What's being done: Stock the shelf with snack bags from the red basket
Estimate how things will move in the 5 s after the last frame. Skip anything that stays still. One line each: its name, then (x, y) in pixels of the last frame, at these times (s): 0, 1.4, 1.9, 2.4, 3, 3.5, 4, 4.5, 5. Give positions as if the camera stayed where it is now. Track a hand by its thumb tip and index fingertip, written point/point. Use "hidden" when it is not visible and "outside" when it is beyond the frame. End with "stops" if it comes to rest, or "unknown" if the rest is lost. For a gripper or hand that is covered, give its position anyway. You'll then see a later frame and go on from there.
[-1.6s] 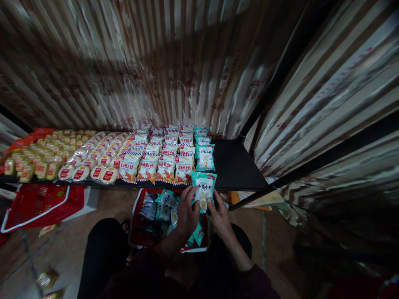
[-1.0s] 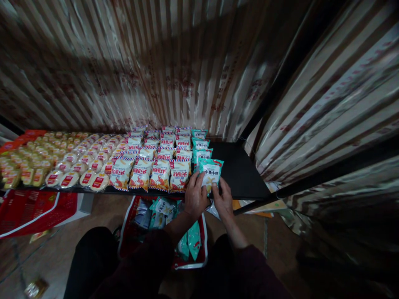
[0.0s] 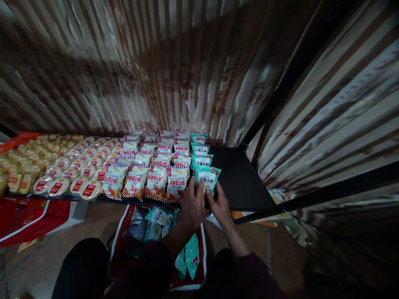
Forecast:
teal and white snack bag: hidden hidden hidden (177, 225) (176, 228) (165, 240) (155, 248) (161, 254) (162, 256)
left hand: (200, 194)/(201, 180) (200, 199)/(200, 183) (197, 225)/(199, 209) (167, 240)/(170, 222) (168, 240)/(171, 223) (159, 235)/(161, 230) (154, 247)/(156, 234) (156, 264)/(160, 241) (157, 259)/(163, 246)
right hand: (208, 188)/(215, 179) (212, 179)/(218, 171) (210, 212)/(210, 199) (182, 233)/(182, 222) (183, 234)/(181, 224) (172, 253)/(169, 245) (168, 261)/(169, 245) (170, 248)/(176, 232) (172, 244)/(175, 232)

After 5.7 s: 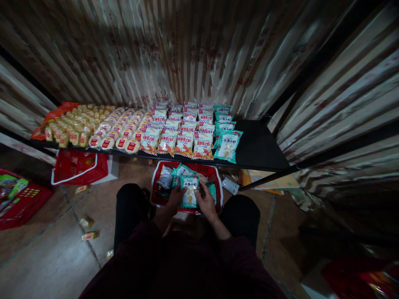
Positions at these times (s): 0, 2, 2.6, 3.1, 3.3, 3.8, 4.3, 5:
right hand: (196, 190)/(199, 181) (199, 189)/(194, 184) stops

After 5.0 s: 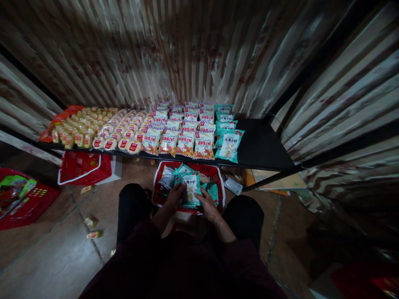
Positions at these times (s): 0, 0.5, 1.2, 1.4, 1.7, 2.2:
teal and white snack bag: (190, 189) (191, 188) (215, 178) (223, 176) (240, 170) (259, 155)
right hand: (195, 192)/(194, 184) (197, 189)/(194, 184) (223, 183)/(221, 175) (232, 180)/(230, 172) (250, 175)/(248, 168) (268, 159)/(266, 155)

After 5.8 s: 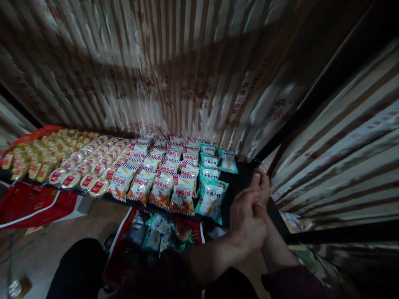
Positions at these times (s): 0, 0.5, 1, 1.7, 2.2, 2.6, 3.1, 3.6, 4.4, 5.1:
red shopping basket with white handles: (156, 248) (156, 248) (156, 248) (156, 248) (156, 248) (156, 248) (157, 253) (177, 264) (196, 274) (196, 273)
left hand: (256, 206)/(264, 191) (165, 283)/(176, 282) (177, 253)/(185, 252) (168, 263)/(174, 263) (153, 264)/(162, 257) (132, 247)/(135, 232) (137, 253)/(143, 236) (151, 266)/(156, 245) (167, 273)/(174, 250) (167, 271)/(175, 250)

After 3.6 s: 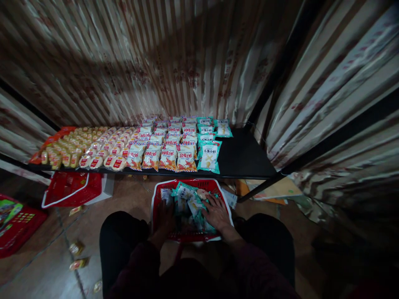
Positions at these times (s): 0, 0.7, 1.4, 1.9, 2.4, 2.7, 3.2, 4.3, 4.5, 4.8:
teal and white snack bag: hidden hidden hidden hidden (204, 197) (201, 196) (217, 195) (248, 174) (251, 163) (249, 148)
red shopping basket with white handles: (190, 210) (206, 215) (205, 211) stops
left hand: (171, 217)/(172, 203) (184, 220)/(187, 205) (184, 217)/(188, 204) (195, 195)/(193, 188) (195, 194)/(198, 188) (193, 185)/(194, 188) (209, 176)/(210, 183) (247, 191)/(245, 171) (256, 178)/(245, 159) (258, 157)/(240, 146)
right hand: (203, 209)/(201, 202) (220, 212)/(219, 205) (221, 213)/(218, 203) (214, 197)/(210, 190) (212, 196)/(208, 187) (208, 197)/(205, 186) (217, 189)/(210, 188) (259, 174)/(249, 172) (269, 164)/(251, 161) (260, 148)/(255, 144)

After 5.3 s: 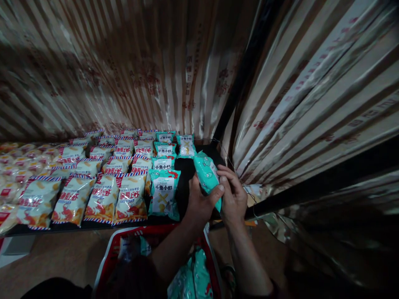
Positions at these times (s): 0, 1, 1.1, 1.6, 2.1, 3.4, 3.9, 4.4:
teal and white snack bag: (208, 176) (202, 170) (201, 171) (201, 169) (202, 166) hidden hidden (188, 152)
left hand: (223, 186)/(209, 171) (203, 173)/(208, 171) (201, 172)/(205, 168) (199, 171)/(195, 162) (197, 171)/(194, 161) unknown
right hand: (222, 178)/(216, 175) (219, 176)/(217, 174) (221, 176)/(220, 171) (216, 178)/(211, 168) (201, 181)/(207, 165) unknown

